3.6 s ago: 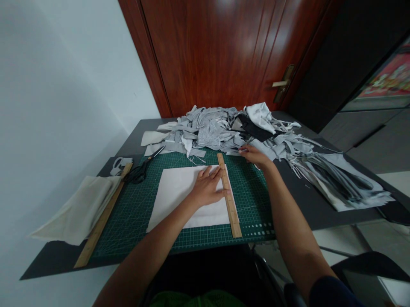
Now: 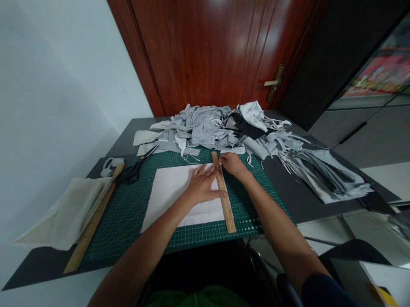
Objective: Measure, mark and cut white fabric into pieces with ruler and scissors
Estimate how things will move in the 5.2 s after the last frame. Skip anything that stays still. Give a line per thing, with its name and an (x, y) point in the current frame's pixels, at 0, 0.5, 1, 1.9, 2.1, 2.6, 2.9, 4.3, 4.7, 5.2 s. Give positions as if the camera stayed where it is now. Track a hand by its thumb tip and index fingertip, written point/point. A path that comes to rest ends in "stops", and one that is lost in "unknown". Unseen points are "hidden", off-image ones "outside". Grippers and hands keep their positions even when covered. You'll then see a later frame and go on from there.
short wooden ruler: (222, 191) (223, 191) (224, 191) (224, 190) (224, 190) (224, 188) hidden (231, 192) (229, 189) (194, 196)
pink tailor's chalk: (220, 163) (222, 165) (220, 164) (223, 179) (226, 186) (231, 203) (234, 213) hidden hidden hidden
right hand: (221, 161)/(218, 163) (223, 163)/(221, 165) (221, 161)/(219, 162) (225, 177)/(222, 182) (227, 182)/(224, 188) (233, 201)/(230, 207) (235, 211)/(232, 217) (246, 221)/(254, 228) (242, 225)/(253, 235) (200, 242)/(205, 255)

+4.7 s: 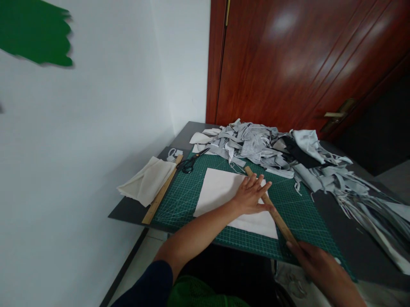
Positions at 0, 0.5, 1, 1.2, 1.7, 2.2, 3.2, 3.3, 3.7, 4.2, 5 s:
short wooden ruler: (270, 206) (241, 199) (207, 200) stops
pink tailor's chalk: hidden hidden (211, 253) (212, 253) (221, 263) (231, 275) (204, 197) (201, 195) (206, 190) stops
left hand: (275, 212)/(270, 183) (226, 162)/(224, 161) (216, 164)/(210, 163) (216, 164)/(213, 162) (215, 172)/(216, 165) (214, 203)/(223, 194) (196, 198)/(201, 200) (198, 195)/(201, 199) (205, 191)/(207, 193) (207, 190)/(208, 193) (209, 188)/(208, 192)
right hand: (288, 244)/(297, 261) (255, 239)/(251, 254) (193, 249)/(196, 242) (194, 249)/(197, 237) (205, 257)/(210, 239) (229, 277)/(213, 259) (204, 195)/(208, 204) (220, 194)/(224, 192) (261, 187)/(257, 178) (263, 188)/(262, 178) (261, 183)/(263, 177)

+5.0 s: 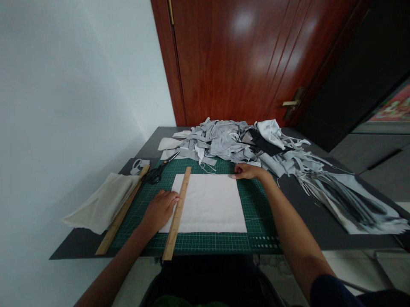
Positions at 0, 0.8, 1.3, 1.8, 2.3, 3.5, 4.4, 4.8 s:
pink tailor's chalk: (176, 199) (179, 198) (171, 196) (169, 199) stops
left hand: (177, 198)/(178, 202) (178, 199)/(180, 201) (171, 197)/(174, 200) (169, 199)/(172, 204) stops
right hand: (232, 181)/(235, 174) (232, 178)/(234, 170) (212, 176)/(214, 177) (187, 203)/(183, 204) (183, 208)/(179, 207) (179, 205)/(174, 204) (174, 210)/(174, 197) (176, 212)/(176, 194)

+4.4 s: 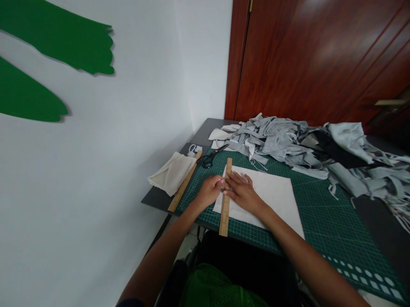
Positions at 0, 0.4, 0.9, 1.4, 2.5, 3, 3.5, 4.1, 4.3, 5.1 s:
pink tailor's chalk: (220, 182) (221, 181) (219, 181) (220, 182) (219, 182) (217, 180) (216, 179) (215, 180) (216, 180) (211, 177)
left hand: (222, 181)/(223, 187) (221, 181)/(223, 186) (219, 180)/(222, 186) (220, 180)/(222, 185) (219, 180)/(222, 185) (217, 178)/(220, 184) (216, 176)/(219, 181) (216, 176)/(218, 180) (216, 176)/(218, 180) (212, 173)/(215, 178)

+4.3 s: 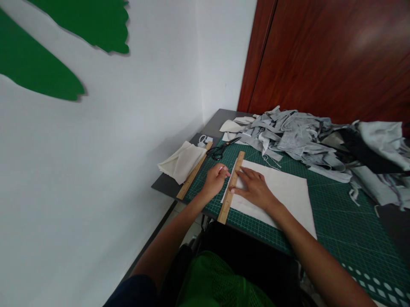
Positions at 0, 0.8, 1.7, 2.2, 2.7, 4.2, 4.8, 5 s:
left hand: (226, 168)/(228, 172) (222, 164)/(225, 170) (223, 166)/(226, 170) (226, 166)/(228, 171) (230, 169)/(230, 174) (233, 175)/(238, 177) (231, 170)/(230, 172) (230, 169)/(229, 173)
right hand: (232, 189)/(235, 171) (231, 189)/(235, 171) (230, 188)/(235, 171) (230, 187)/(235, 170) (229, 187)/(235, 169) (244, 177)/(242, 167) (232, 188)/(227, 180) (234, 186)/(228, 178)

